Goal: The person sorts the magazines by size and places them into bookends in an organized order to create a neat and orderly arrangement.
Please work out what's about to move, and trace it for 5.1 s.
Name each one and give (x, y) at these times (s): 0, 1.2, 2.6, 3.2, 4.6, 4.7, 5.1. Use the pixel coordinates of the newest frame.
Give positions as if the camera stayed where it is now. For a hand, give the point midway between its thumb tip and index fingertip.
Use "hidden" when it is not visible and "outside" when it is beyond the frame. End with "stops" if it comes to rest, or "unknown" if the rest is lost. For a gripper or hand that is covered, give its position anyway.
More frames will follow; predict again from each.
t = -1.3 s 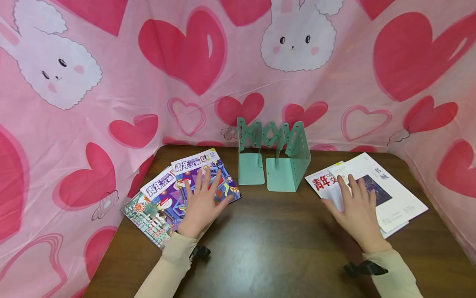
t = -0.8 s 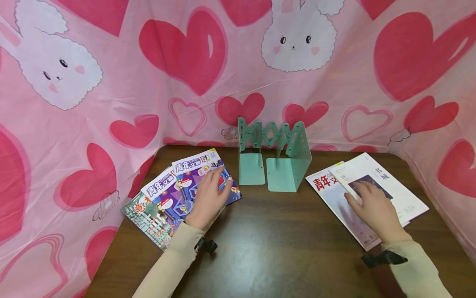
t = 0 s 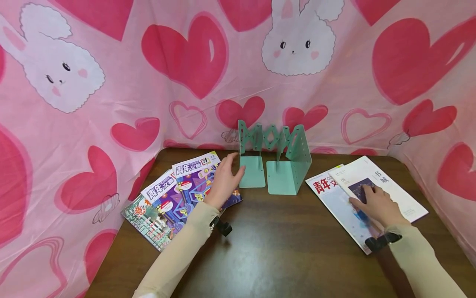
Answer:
white magazine with dark square picture: (378, 193) (377, 192) (378, 197) (377, 189) (371, 179) (370, 179) (366, 178)
right hand: (361, 197) (361, 202) (365, 192) (373, 188) (383, 185) (381, 185) (375, 188)

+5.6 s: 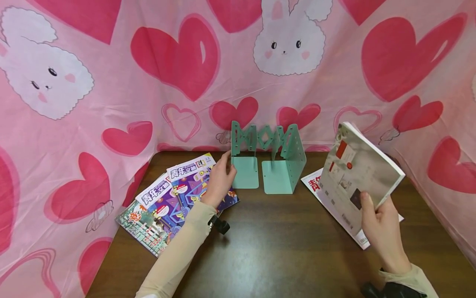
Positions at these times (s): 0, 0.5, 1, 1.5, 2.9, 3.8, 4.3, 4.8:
white magazine with dark square picture: (358, 178) (355, 182) (350, 184) (337, 186) (312, 168) (300, 157) (297, 154) (292, 150)
right hand: (367, 189) (363, 199) (358, 203) (345, 206) (320, 178) (308, 164) (302, 160) (296, 160)

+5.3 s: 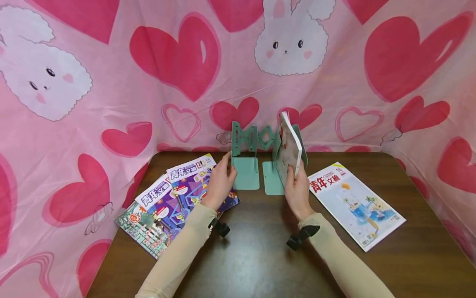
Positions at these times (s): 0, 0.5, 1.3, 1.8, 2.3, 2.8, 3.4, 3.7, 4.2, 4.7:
right hand: (292, 160) (288, 161) (285, 163) (287, 165) (293, 175) (312, 185) (326, 188) (329, 190) (333, 198) (328, 204)

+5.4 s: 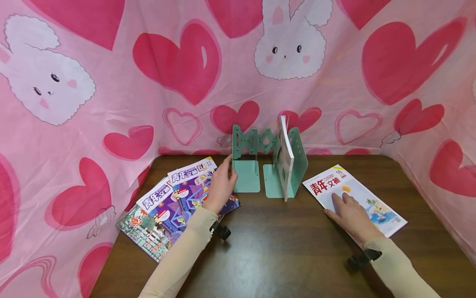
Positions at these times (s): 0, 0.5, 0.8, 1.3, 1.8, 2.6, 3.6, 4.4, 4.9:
magazine with red title and dark back cover: (355, 205) (355, 203) (356, 201) (359, 201) (363, 202) (361, 189) (364, 184) (360, 186) (351, 189)
right hand: (330, 207) (333, 207) (337, 209) (339, 203) (342, 198) (357, 190) (372, 194) (365, 201) (354, 207)

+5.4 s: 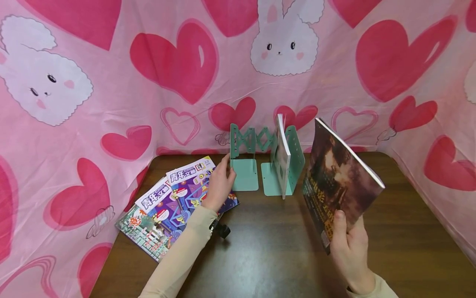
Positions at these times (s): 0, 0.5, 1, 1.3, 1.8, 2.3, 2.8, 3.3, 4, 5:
magazine with red title and dark back cover: (338, 183) (328, 186) (318, 187) (310, 187) (300, 186) (289, 179) (280, 168) (271, 160) (262, 152) (261, 149)
right hand: (343, 206) (331, 207) (321, 211) (315, 212) (305, 212) (293, 200) (283, 185) (274, 176) (263, 165) (262, 157)

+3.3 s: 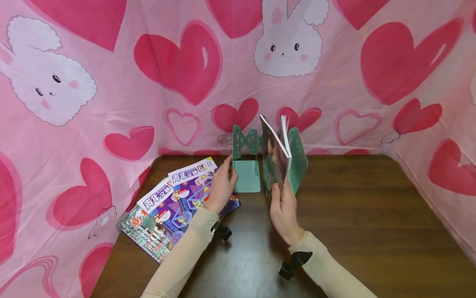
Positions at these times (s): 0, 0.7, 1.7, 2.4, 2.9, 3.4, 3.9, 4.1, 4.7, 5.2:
magazine with red title and dark back cover: (274, 161) (265, 153) (264, 150) (263, 152) (262, 153) stops
left hand: (234, 163) (234, 162) (234, 162) (234, 163) (234, 163) (234, 162) (234, 163) (234, 163) (234, 166) (234, 185)
right hand: (277, 177) (266, 166) (265, 158) (262, 164) (259, 168) (259, 171) (259, 176) (260, 178) (275, 190) (294, 199)

